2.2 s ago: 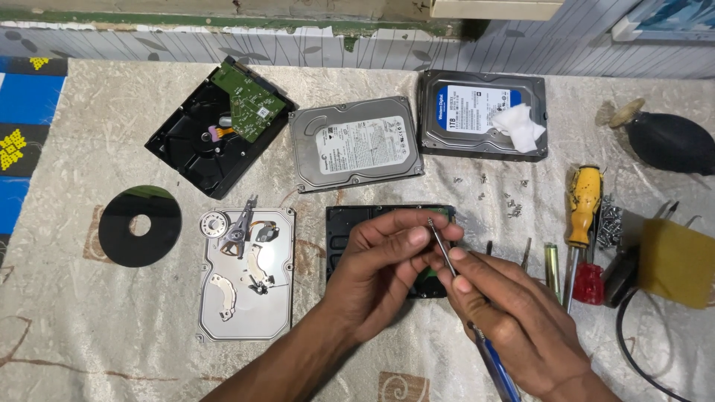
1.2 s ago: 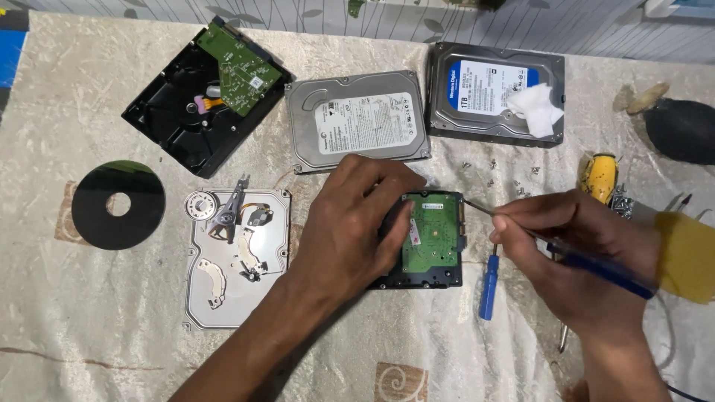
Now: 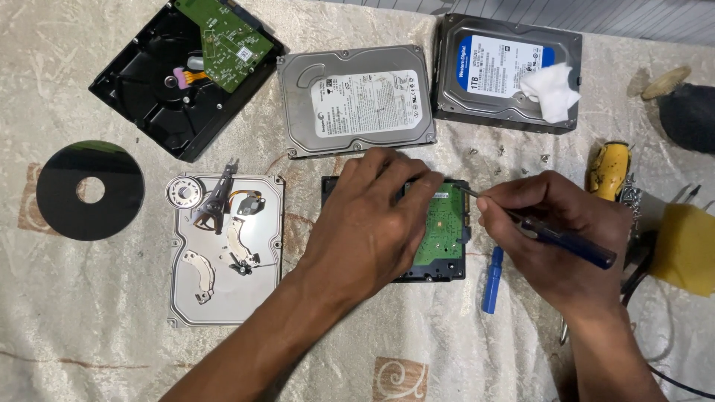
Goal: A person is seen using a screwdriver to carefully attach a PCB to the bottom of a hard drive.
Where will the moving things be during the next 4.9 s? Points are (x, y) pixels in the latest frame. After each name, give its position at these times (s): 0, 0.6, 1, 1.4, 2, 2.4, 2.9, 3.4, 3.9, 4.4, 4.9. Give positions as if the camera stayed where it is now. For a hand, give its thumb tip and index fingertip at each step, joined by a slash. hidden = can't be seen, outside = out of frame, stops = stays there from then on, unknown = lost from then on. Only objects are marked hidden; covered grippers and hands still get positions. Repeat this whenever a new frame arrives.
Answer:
long screwdriver with dark blue handle: (532, 227) (533, 219) (523, 177) (516, 173) (512, 172) (508, 176) (499, 166) (510, 164) (525, 160) (504, 160) (514, 166)
left hand: (421, 207)/(437, 171) (441, 217)/(451, 180) (427, 212)/(448, 167) (435, 210)/(443, 181) (435, 213)/(444, 180) (437, 211)/(445, 178) (441, 209)/(444, 168) (460, 187)/(453, 176) (449, 178)/(464, 162) (469, 188)/(469, 186) (459, 178)/(467, 188)
right hand: (484, 200)/(496, 205) (479, 200)/(493, 197) (471, 180)/(480, 183) (467, 177)/(482, 174) (463, 180)/(481, 176) (456, 178)/(479, 180) (461, 154)/(491, 227) (453, 173)/(498, 211) (494, 139)/(536, 138) (502, 163)/(521, 108) (500, 179)/(564, 90)

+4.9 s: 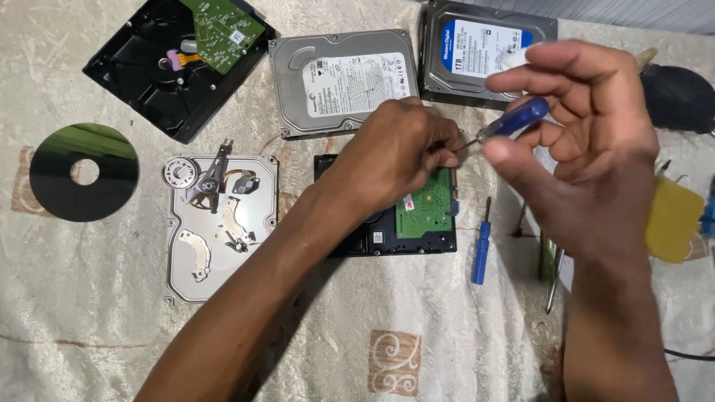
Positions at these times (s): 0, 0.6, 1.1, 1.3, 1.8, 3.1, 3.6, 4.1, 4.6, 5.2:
long screwdriver with dark blue handle: (496, 128) (497, 133) (493, 134) (494, 132) (562, 125) (666, 102) (709, 116) (606, 187) (561, 195) (540, 209)
small silver screw: hidden hidden hidden hidden hidden hidden (539, 122) (435, 192) (440, 198) (439, 199)
left hand: (447, 153)/(455, 163) (464, 165)/(459, 161) (464, 171)/(457, 162) (464, 170)/(461, 161) (465, 171)/(463, 147) (578, 111)/(548, 141) (530, 128)/(543, 128) (429, 194)/(433, 183) (435, 209)/(441, 178) (432, 209)/(437, 180)
right hand: (484, 139)/(539, 55) (485, 132)/(501, 101) (476, 128)/(494, 109) (477, 127)/(499, 106) (547, 116)/(556, 113) (641, 81)/(667, 86) (686, 93)/(710, 90) (587, 186)/(607, 166) (534, 194)/(555, 180) (509, 206)/(536, 190)

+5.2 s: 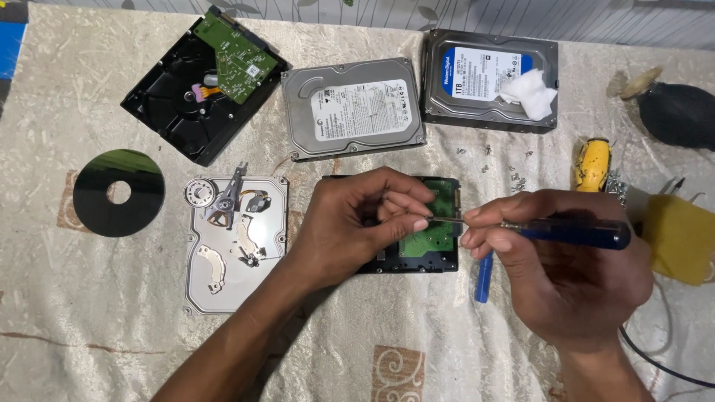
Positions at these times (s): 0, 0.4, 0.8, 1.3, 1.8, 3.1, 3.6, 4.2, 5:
long screwdriver with dark blue handle: (523, 229) (516, 231) (505, 253) (524, 236) (514, 231) (486, 219) (481, 217) (480, 224) (486, 229)
left hand: (426, 227)/(430, 200) (424, 226)/(426, 200) (419, 224)/(418, 198) (428, 235)/(434, 207) (435, 231)/(438, 212) (433, 242)/(462, 228) (421, 251)/(454, 224) (419, 247)/(449, 225) (420, 235)/(452, 224)
right hand: (493, 226)/(519, 211) (480, 231)/(514, 216) (478, 256)/(476, 254) (486, 240)/(516, 219) (482, 232)/(510, 217) (463, 220)/(477, 209) (462, 220)/(473, 210) (459, 223)/(471, 218) (459, 233)/(476, 221)

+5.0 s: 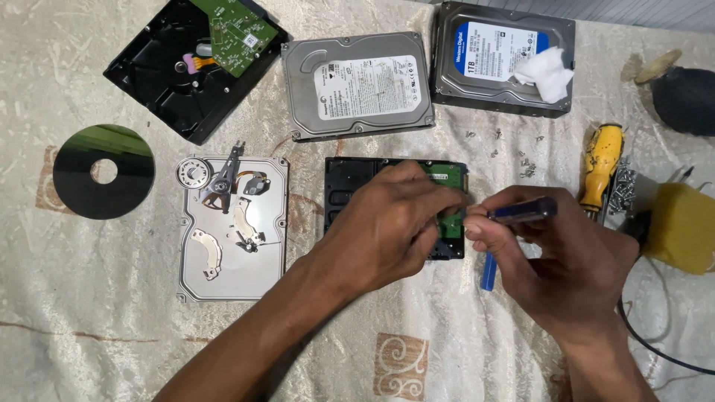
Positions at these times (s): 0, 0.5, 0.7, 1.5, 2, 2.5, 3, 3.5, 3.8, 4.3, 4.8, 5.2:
long screwdriver with dark blue handle: (503, 214) (503, 223) (503, 227) (512, 233) (515, 223) (512, 224) (510, 225) (510, 225) (507, 225) (553, 214) outside outside
left hand: (430, 220)/(465, 209) (458, 233)/(470, 219) (480, 238)/(483, 221) (486, 240)/(484, 224) (498, 254)/(492, 228) (491, 242)/(494, 219) (481, 236)/(483, 221) (428, 250)/(456, 204) (428, 251)/(461, 202) (436, 251)/(463, 201) (552, 129)/(527, 146) (531, 121)/(564, 126)
right hand: (474, 218)/(492, 207) (458, 222)/(504, 205) (455, 235)/(508, 215) (468, 231)/(546, 224) (492, 236)/(555, 207) (488, 239)/(553, 203) (511, 235)/(520, 203) (508, 229)/(525, 208) (495, 232)/(520, 207) (565, 217)/(592, 189) outside outside

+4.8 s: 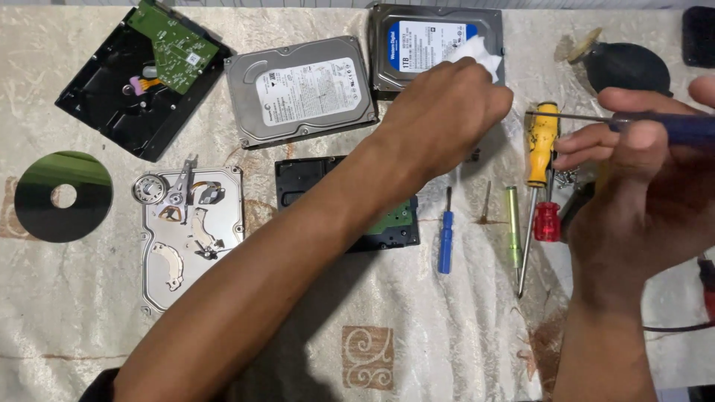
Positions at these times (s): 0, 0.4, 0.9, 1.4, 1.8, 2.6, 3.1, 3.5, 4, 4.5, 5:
long screwdriver with dark blue handle: (626, 123) (626, 130) (614, 131) (560, 171) (520, 239) (504, 254) (490, 268) (501, 266) (465, 255) (431, 225) (415, 205)
small silver screw: hidden hidden hidden (383, 153) (351, 228) (371, 239) (371, 241) (371, 235) (376, 226) (382, 226) (375, 211)
left hand: (482, 111)/(459, 129) (475, 107)/(506, 109) (471, 127)/(510, 116) (376, 155)/(378, 143) (350, 240)/(346, 219) (367, 242)/(368, 232) (368, 245)/(372, 234) (362, 240)/(368, 228) (347, 235)/(370, 217) (352, 243)/(391, 215) (359, 230)/(394, 210)
right hand: (648, 124)/(686, 90) (652, 125)/(664, 101) (632, 126)/(650, 108) (625, 182)/(616, 145) (526, 223)/(508, 243) (539, 236)/(471, 233) (523, 260)/(458, 244) (535, 263)/(465, 237) (465, 265)/(468, 257) (422, 230)/(423, 221) (402, 204)/(412, 190)

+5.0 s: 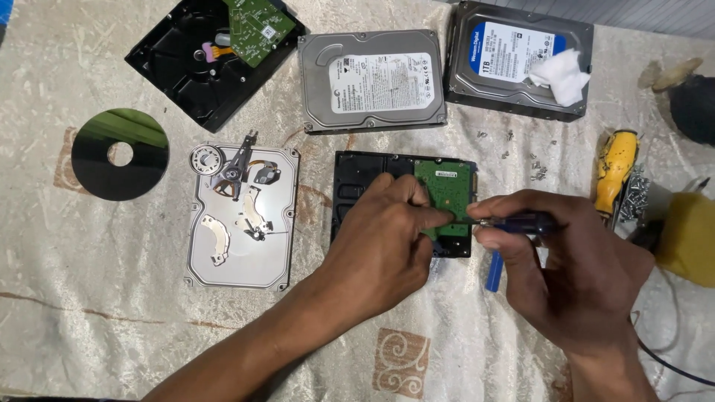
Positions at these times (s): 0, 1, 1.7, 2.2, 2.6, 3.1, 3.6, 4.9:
long screwdriver with dark blue handle: (502, 223) (493, 217) (499, 217) (505, 222) (509, 222) (504, 231) (496, 228) outside
left hand: (418, 235)/(457, 220) (433, 227)/(467, 217) (471, 226)/(480, 219) (459, 223)/(486, 225) (483, 233)/(480, 229) (478, 236)/(481, 227) (481, 239)/(473, 226) (527, 158)/(550, 157)
right hand: (488, 220)/(499, 206) (468, 217)/(496, 199) (505, 218)/(533, 195) (519, 227)/(514, 205) (473, 259)/(561, 192) (466, 247)/(528, 207) (500, 229)/(516, 204) outside

